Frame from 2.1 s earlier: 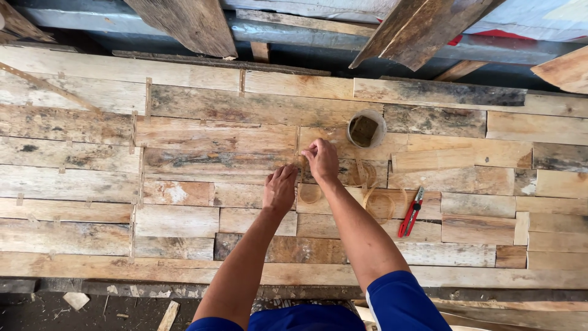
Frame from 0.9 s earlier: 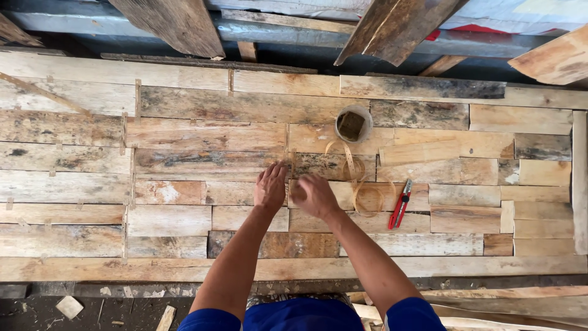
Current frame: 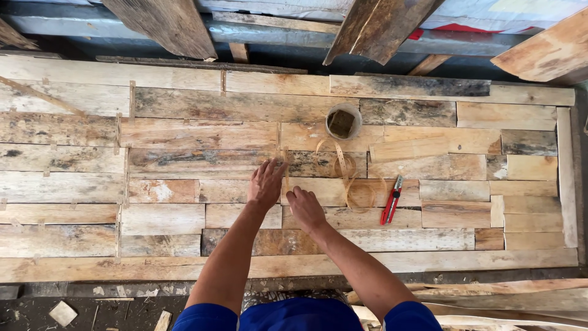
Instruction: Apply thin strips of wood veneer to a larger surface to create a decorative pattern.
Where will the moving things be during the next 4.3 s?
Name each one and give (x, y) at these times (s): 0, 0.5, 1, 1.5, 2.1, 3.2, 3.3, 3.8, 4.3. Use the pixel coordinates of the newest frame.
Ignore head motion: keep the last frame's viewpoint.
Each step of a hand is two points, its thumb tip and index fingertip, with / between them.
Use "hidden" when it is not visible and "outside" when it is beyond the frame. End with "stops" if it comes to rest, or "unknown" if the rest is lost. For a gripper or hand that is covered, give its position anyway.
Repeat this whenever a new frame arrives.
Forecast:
thin tan veneer tape strip: (285, 170) (285, 170) (285, 170) (285, 169) (287, 161) stops
right hand: (295, 205)/(292, 196) (290, 206)/(288, 199) (282, 210)/(286, 200) (276, 214)/(284, 200) (289, 150)/(295, 148) (282, 145)/(297, 149) (283, 145)/(298, 150) (283, 150)/(298, 150) (286, 156)/(299, 157)

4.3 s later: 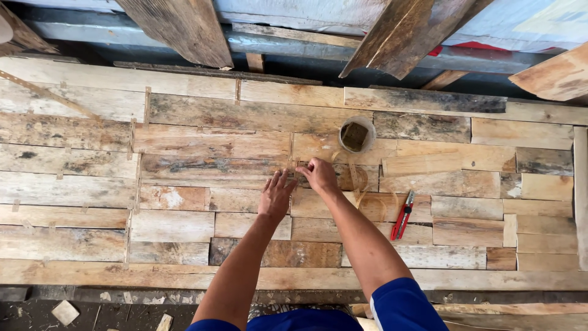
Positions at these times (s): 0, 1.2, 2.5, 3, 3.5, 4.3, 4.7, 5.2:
right hand: (295, 170)/(309, 172) (293, 181)/(309, 172) (311, 181)/(308, 170) (306, 176)/(309, 171) (293, 167)/(313, 173) (291, 158)/(315, 169) (291, 163)/(311, 172) (292, 182)/(308, 170)

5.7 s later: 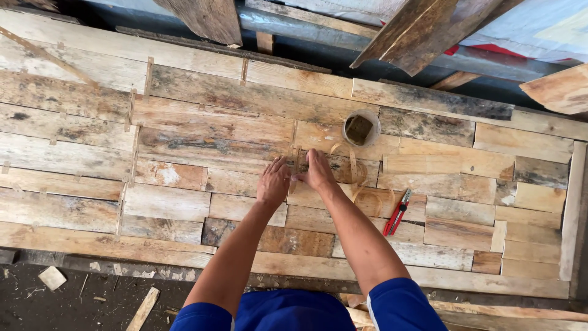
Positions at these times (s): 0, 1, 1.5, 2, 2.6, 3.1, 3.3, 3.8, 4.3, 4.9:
left hand: (289, 174)/(287, 173) (303, 198)/(297, 201) (324, 205)/(317, 208) (302, 207)/(298, 211) (288, 202)/(286, 200) (294, 191)/(293, 186) (290, 189)/(291, 183) stops
right hand: (292, 178)/(308, 158) (289, 178)/(308, 155) (291, 177)/(312, 152) (292, 182)/(308, 163) (294, 172)/(309, 163) (293, 164)/(315, 161) (292, 163)/(313, 161) (293, 156)/(315, 166) (294, 151)/(316, 166) (299, 146)/(313, 161)

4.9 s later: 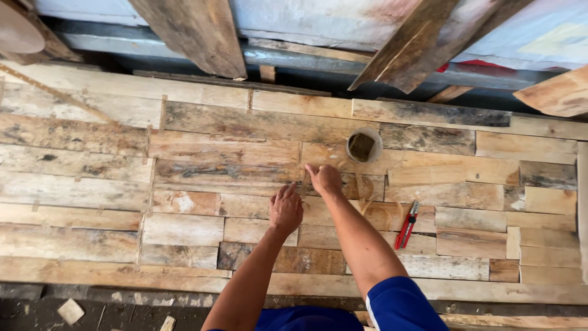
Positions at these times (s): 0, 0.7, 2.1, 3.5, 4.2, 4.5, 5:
clear plastic cup with sponge: (364, 145) (361, 145) (285, 172) (285, 172) (293, 173) (295, 173) (290, 175)
short tan veneer tape strip: hidden (303, 198) (271, 213) (296, 174) (296, 170) (296, 170) (287, 180)
left hand: (299, 204)/(299, 200) (307, 203)/(307, 201) (264, 218)/(260, 217) (286, 182)/(283, 178) (284, 170)/(282, 165) (286, 174)/(281, 164) (277, 188)/(274, 181)
right hand: (305, 166)/(319, 178) (372, 151)/(377, 153) (285, 205)/(283, 204) (304, 172)/(310, 166) (294, 169)/(302, 168) stops

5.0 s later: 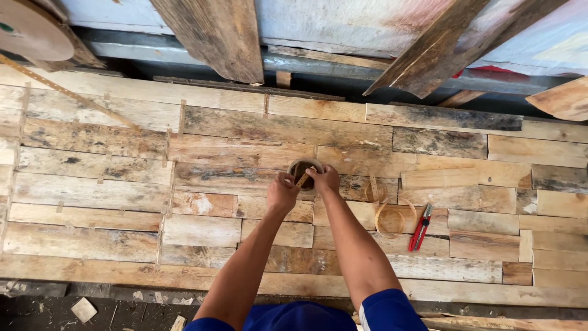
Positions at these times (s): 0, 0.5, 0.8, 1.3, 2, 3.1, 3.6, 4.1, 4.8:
short tan veneer tape strip: (303, 179) (297, 188) (296, 188) (296, 188) (281, 199) (251, 216) (251, 215) (250, 214) (241, 212)
left hand: (294, 187)/(291, 180) (286, 205)/(283, 197) (284, 205)/(281, 198) (284, 209)/(280, 203) (272, 217)/(271, 218) (242, 238)/(243, 239) (241, 237)/(243, 238) (241, 235)/(242, 237) (236, 234)/(240, 238)
right hand: (307, 169)/(316, 171) (306, 171)/(316, 172) (307, 170)/(318, 168) (312, 170)/(312, 168) (289, 180)/(291, 180) (260, 199)/(264, 199) (259, 196)/(261, 199) (258, 196)/(260, 197) (244, 192)/(247, 193)

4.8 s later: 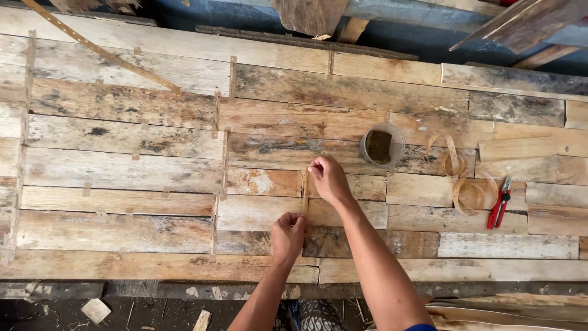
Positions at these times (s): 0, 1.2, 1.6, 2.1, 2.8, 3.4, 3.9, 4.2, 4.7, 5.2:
left hand: (302, 217)/(305, 221) (298, 216)/(301, 216) (297, 215)/(300, 216) (296, 214)/(300, 216) (296, 212)/(298, 213) (294, 210)/(296, 212) stops
right hand: (310, 168)/(313, 169) (303, 164)/(309, 163) (302, 168)/(309, 168) (297, 169)/(312, 176) (293, 176)/(311, 175) (297, 180)/(308, 181) (292, 184)/(312, 186) (292, 187)/(313, 186) (291, 192)/(312, 183) (290, 200)/(312, 184)

